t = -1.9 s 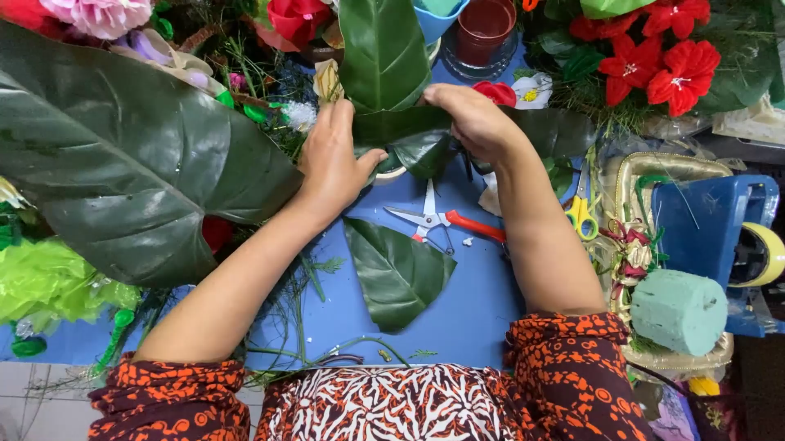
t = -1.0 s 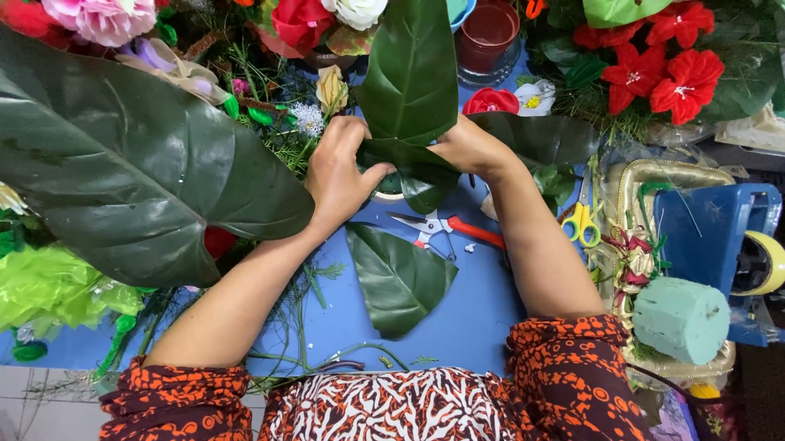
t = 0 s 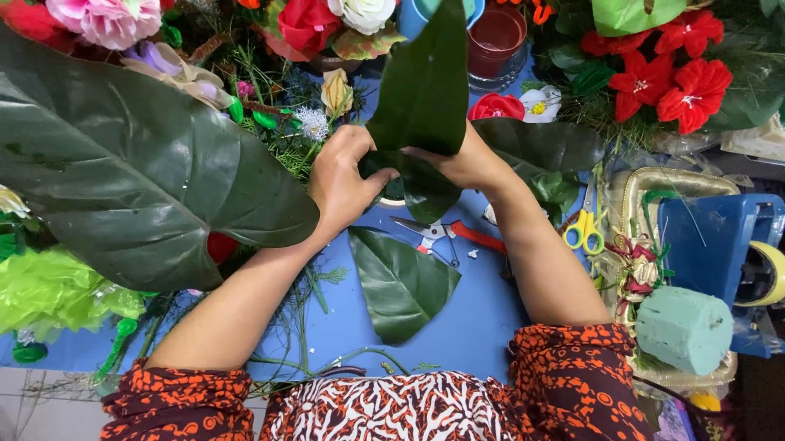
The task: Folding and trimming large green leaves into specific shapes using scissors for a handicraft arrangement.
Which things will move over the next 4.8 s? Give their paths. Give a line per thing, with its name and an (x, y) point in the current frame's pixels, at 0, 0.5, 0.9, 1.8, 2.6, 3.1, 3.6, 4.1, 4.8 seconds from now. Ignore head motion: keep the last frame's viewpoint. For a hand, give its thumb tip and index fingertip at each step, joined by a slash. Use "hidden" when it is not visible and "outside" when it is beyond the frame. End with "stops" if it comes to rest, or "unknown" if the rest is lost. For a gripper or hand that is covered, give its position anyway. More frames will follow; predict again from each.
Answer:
pointed trimmed green leaf: (424, 88) (427, 109) (424, 115) (443, 126) (458, 133) (457, 116) (453, 119) (435, 122) (421, 113)
left hand: (392, 166)/(371, 160) (390, 165)/(372, 161) (391, 165)/(373, 160) (389, 167)/(376, 156) (389, 166)/(385, 162) (386, 170)/(387, 162) (388, 170)/(382, 166) stops
right hand: (408, 151)/(405, 119) (400, 152)/(409, 114) (407, 147)/(410, 120) (403, 148)/(399, 139) (412, 148)/(408, 147) (400, 150)/(399, 147) (403, 152)/(402, 144) (403, 157)/(400, 136) (406, 156)/(407, 136)

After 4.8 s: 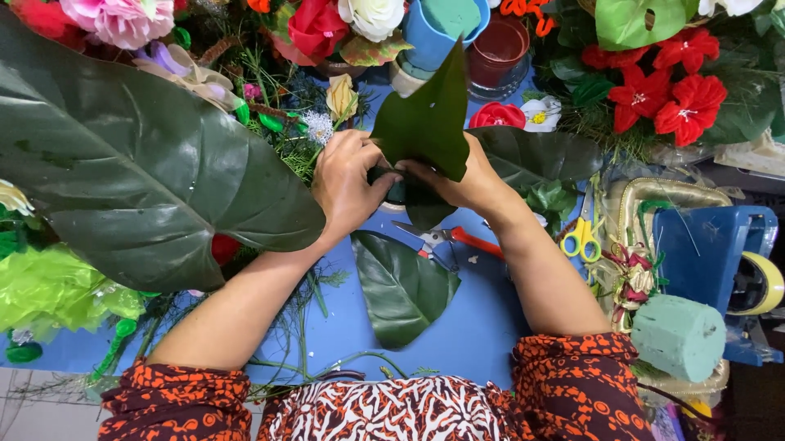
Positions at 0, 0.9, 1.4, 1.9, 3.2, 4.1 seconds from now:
pointed trimmed green leaf: (426, 120) (420, 123) (421, 102) (423, 113) (425, 102) (432, 105)

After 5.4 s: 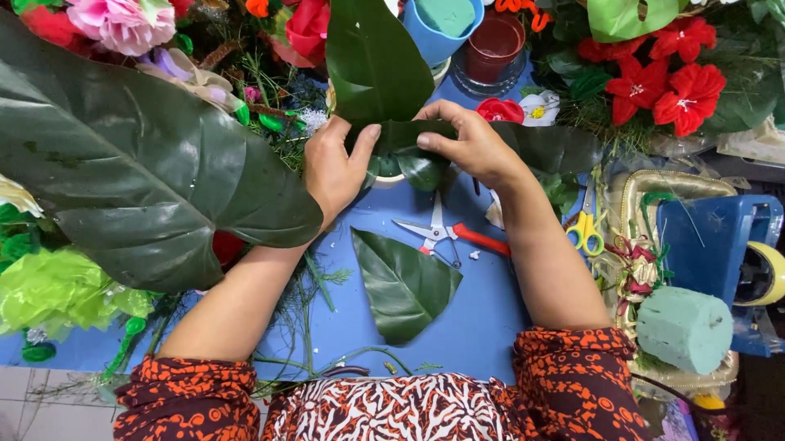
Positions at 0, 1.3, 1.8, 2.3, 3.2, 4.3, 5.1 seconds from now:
pointed trimmed green leaf: (375, 61) (390, 97) (410, 76) (430, 73) (483, 63) (463, 74) (444, 77)
two-lobed green leaf base: (411, 147) (417, 178) (413, 174) (409, 176) stops
left hand: (374, 129)/(365, 121) (389, 165)/(377, 149) (390, 163)/(378, 145) (386, 161)/(379, 150) stops
right hand: (412, 140)/(410, 121) (421, 157)/(407, 138) (408, 144)/(404, 118) (402, 135)/(410, 132) (422, 122)/(429, 105) (417, 144)/(409, 129) (400, 146)/(410, 129)

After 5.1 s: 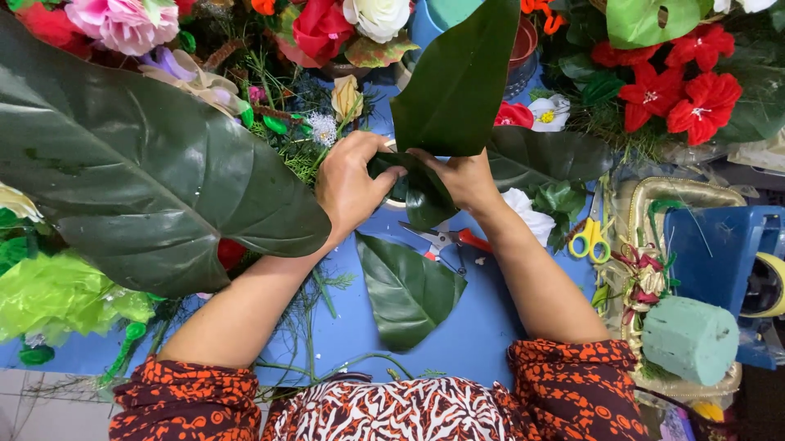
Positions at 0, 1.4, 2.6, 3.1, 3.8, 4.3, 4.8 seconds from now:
pointed trimmed green leaf: (456, 80) (516, 55) (368, 68) (389, 74) (440, 94) (394, 87) (420, 139)
red-handled pruning shears: (449, 239) (449, 239) (454, 246) (508, 215) (503, 180) (497, 148) (499, 152)
two-lobed green leaf base: (418, 184) (441, 188) (444, 197) stops
left hand: (397, 165)/(389, 155) (424, 163)/(410, 127) (424, 135)/(421, 131) (422, 144)/(426, 137) (452, 182)/(459, 172) (441, 156)/(448, 140) (470, 188)/(475, 206)
right hand: (409, 149)/(419, 133) (461, 119)/(447, 133) (466, 265)/(471, 238) (529, 228)/(535, 220) (495, 180)/(490, 170) (412, 223)/(521, 149) (440, 188)/(517, 139)

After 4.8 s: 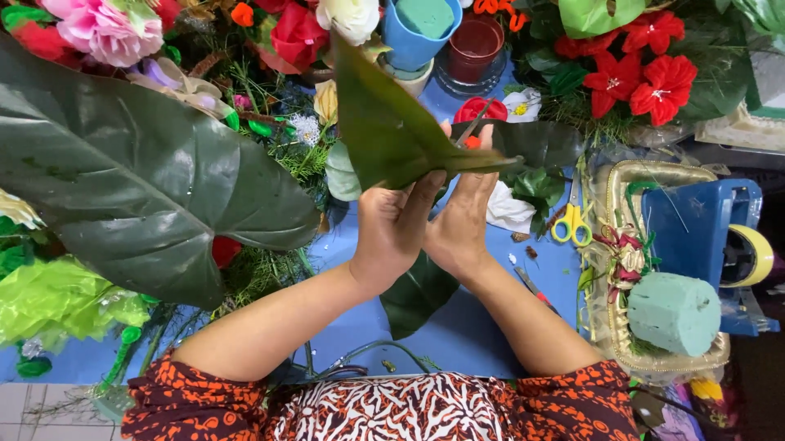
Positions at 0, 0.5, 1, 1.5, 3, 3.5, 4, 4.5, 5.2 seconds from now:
pointed trimmed green leaf: (392, 129) (297, 59) (296, 64) (315, 65) (388, 59) (433, 87) (490, 107) (506, 63) (416, 63)
red-handled pruning shears: (470, 138) (481, 155) (455, 183) (453, 187) (486, 194) (457, 217) stops
left hand: (442, 171)/(449, 189) (369, 123)/(375, 115) (368, 113)/(369, 98) (382, 118)/(379, 105) (422, 111)/(419, 99) (422, 162)/(422, 146) (437, 184)/(426, 179) (414, 233)/(407, 217) (390, 206)/(404, 190)
right hand: (417, 176)/(485, 125) (458, 181)/(470, 148) (446, 223)/(451, 176) (444, 227)/(449, 181) (476, 219)/(494, 206) (442, 245)/(483, 206) (446, 188)/(446, 167) (470, 92)/(481, 64) (397, 121)/(397, 96)

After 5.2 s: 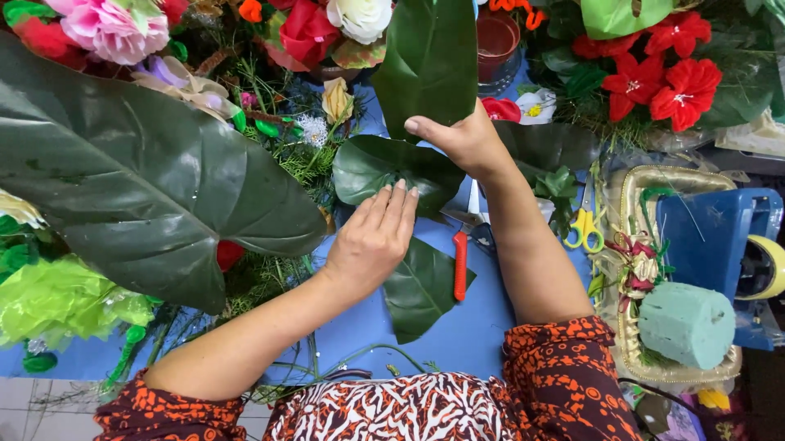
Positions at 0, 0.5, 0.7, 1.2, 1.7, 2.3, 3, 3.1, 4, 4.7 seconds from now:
pointed trimmed green leaf: (429, 64) (440, 66) (422, 71) (417, 75) (406, 75) (408, 76) (411, 75) (412, 77) (401, 76) (418, 81)
left hand: (398, 210)/(413, 194) (402, 204)/(415, 192) (407, 199)/(418, 188) (407, 200)/(421, 186) (407, 200)/(419, 188) stops
right hand: (408, 123)/(408, 97) (405, 138)/(407, 111) (403, 138)/(405, 107) (402, 141)/(405, 110) (395, 142)/(398, 115) (392, 150)/(396, 123) (398, 140)/(401, 113) (401, 146)/(405, 119) (399, 149)/(392, 127) (406, 139)/(405, 112)

